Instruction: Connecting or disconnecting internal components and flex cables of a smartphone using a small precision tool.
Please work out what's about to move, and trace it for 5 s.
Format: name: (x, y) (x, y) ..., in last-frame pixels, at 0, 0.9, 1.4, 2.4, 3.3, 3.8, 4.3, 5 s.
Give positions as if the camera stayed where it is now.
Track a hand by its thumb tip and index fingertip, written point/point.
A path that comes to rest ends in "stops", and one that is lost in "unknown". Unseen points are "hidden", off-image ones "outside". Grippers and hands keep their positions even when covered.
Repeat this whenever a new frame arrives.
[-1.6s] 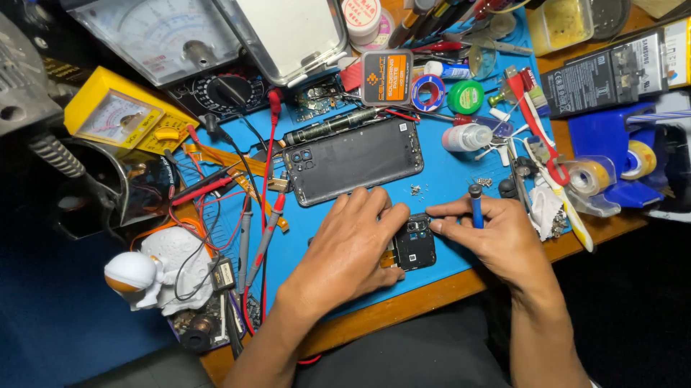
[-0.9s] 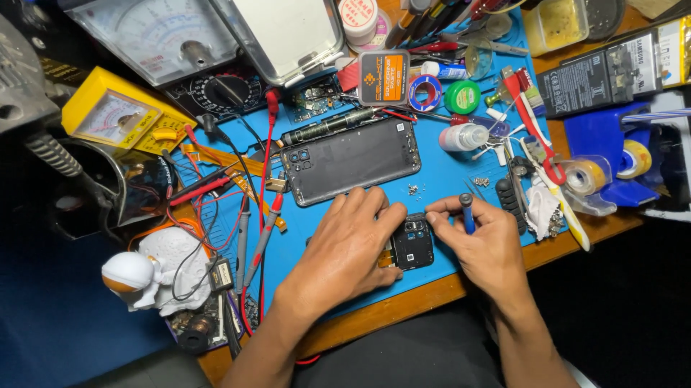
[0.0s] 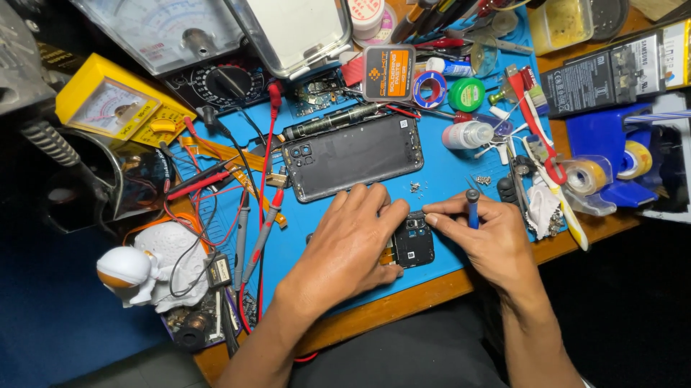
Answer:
blue precision screwdriver: (473, 211) (462, 208) (440, 205) (458, 250) (460, 238) (472, 226) (443, 201) (463, 207)
right hand: (428, 217)/(428, 207) (435, 195)/(430, 188) (425, 201)/(424, 194) (431, 244)/(433, 243) (432, 229)/(430, 228) (442, 220)/(439, 208) (435, 192)/(427, 187) (450, 211)/(452, 203)

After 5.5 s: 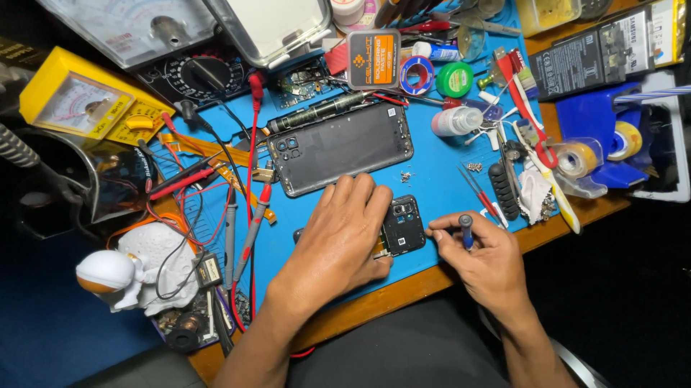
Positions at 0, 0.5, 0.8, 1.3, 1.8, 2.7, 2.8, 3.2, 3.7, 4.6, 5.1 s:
blue precision screwdriver: (466, 232) (456, 249) (439, 256) (485, 212) (467, 238) (412, 278) (429, 267) (472, 229) (497, 220) (456, 208) (453, 209)
left hand: (380, 266)/(383, 212) (379, 256)/(378, 220) (377, 252)/(376, 221) (393, 263)/(388, 208) (398, 262)/(385, 218) (363, 195)/(362, 198) (364, 195)/(364, 197) (372, 195)/(369, 200) (376, 197)/(365, 200) (400, 228)/(385, 207) (399, 227)/(384, 208)
right hand: (431, 232)/(428, 222) (434, 239)/(446, 227) (429, 243)/(438, 227) (458, 219)/(463, 210) (452, 242)/(455, 232) (409, 258)/(408, 247) (416, 256)/(415, 244) (438, 232)/(431, 222) (463, 220)/(475, 193) (445, 216)/(500, 196) (442, 219)/(484, 200)

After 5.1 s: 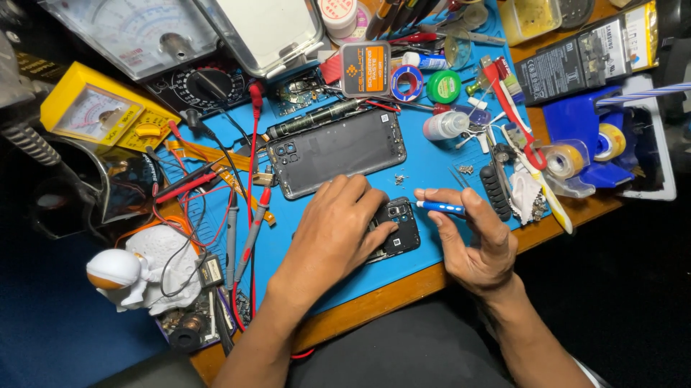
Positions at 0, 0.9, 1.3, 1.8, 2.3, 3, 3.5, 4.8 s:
blue precision screwdriver: (441, 207) (429, 207) (421, 207) (432, 210) (440, 212) (436, 208) (417, 207) (469, 226)
right hand: (432, 217)/(467, 197) (439, 206)/(443, 192) (420, 216)/(425, 202) (437, 221)/(439, 198) (451, 228)/(443, 184) (448, 216)/(442, 177) (415, 216)/(411, 192) (461, 231)/(516, 204)

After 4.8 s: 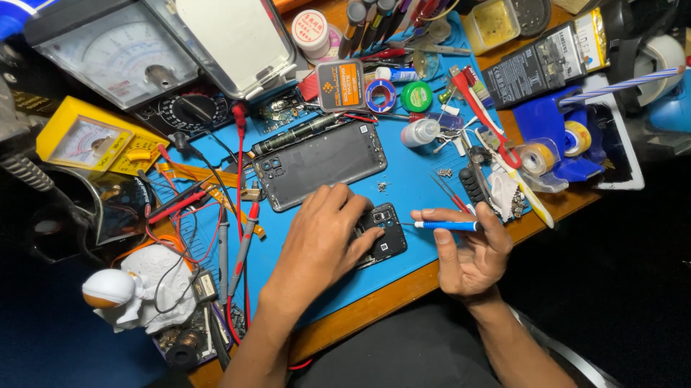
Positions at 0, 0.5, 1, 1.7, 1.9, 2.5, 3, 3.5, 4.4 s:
blue precision screwdriver: (446, 225) (434, 228) (424, 230) (421, 230) (414, 233) (411, 230) (407, 231) stops
right hand: (440, 232)/(486, 202) (428, 235)/(453, 208) (424, 240)/(437, 222) (425, 238)/(430, 217) (415, 244)/(421, 231) (417, 240)/(419, 231) (408, 243)/(408, 237) (411, 241)/(410, 225) (410, 244)/(407, 233)

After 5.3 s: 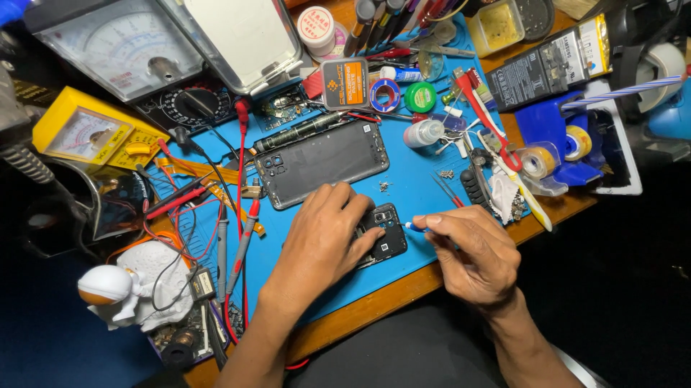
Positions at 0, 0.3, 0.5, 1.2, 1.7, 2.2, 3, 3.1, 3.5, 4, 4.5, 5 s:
blue precision screwdriver: (417, 226) (429, 229) (452, 229) (451, 232) (458, 244) (459, 248) (464, 248) (468, 247) (456, 243) (412, 219) (408, 214) (404, 212)
left hand: (374, 234)/(368, 212) (375, 234)/(369, 213) (382, 266)/(373, 212) (368, 269)/(372, 210) (409, 241)/(401, 227) (412, 237)/(401, 240) (411, 242)/(409, 232) (411, 242)/(409, 228) (414, 249)/(406, 202) (353, 220)/(356, 217) stops
right hand: (425, 229)/(422, 219) (434, 234)/(442, 216) (462, 232)/(476, 207) (457, 235)/(473, 210) (473, 248)/(502, 227) (474, 251)/(504, 232) (486, 257)/(521, 238) (489, 253)/(528, 235) (476, 253)/(514, 235) (415, 226)/(428, 204) (410, 220)/(421, 199) (406, 218)/(414, 199)

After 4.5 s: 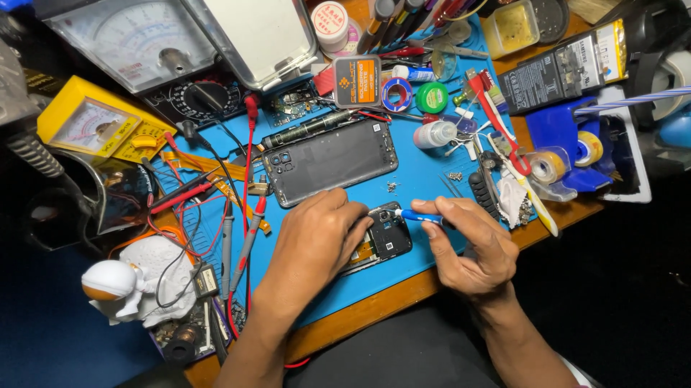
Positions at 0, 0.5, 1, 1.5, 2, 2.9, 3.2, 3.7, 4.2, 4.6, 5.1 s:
blue precision screwdriver: (420, 217) (415, 215) (404, 214) (396, 215) (398, 216) (403, 215) (402, 213) (444, 189) (430, 196) (440, 198) (459, 199)
left hand: (363, 219)/(364, 217) (366, 219)/(364, 217) (365, 220)/(364, 217) (365, 220)/(363, 215) (365, 220)/(364, 216) (366, 220)/(363, 216) (365, 220)/(364, 216) (367, 220)/(362, 217) (366, 221)/(363, 217) (370, 221)/(367, 214) (384, 221)/(376, 205)
right hand: (421, 222)/(435, 202) (417, 221)/(427, 201) (409, 220)/(413, 206) (405, 220)/(398, 211) (405, 222)/(401, 205) (397, 222)/(400, 198) (406, 214)/(403, 198) (444, 195)/(468, 162) (430, 201)/(450, 173) (441, 204)/(465, 175) (459, 204)/(494, 169)

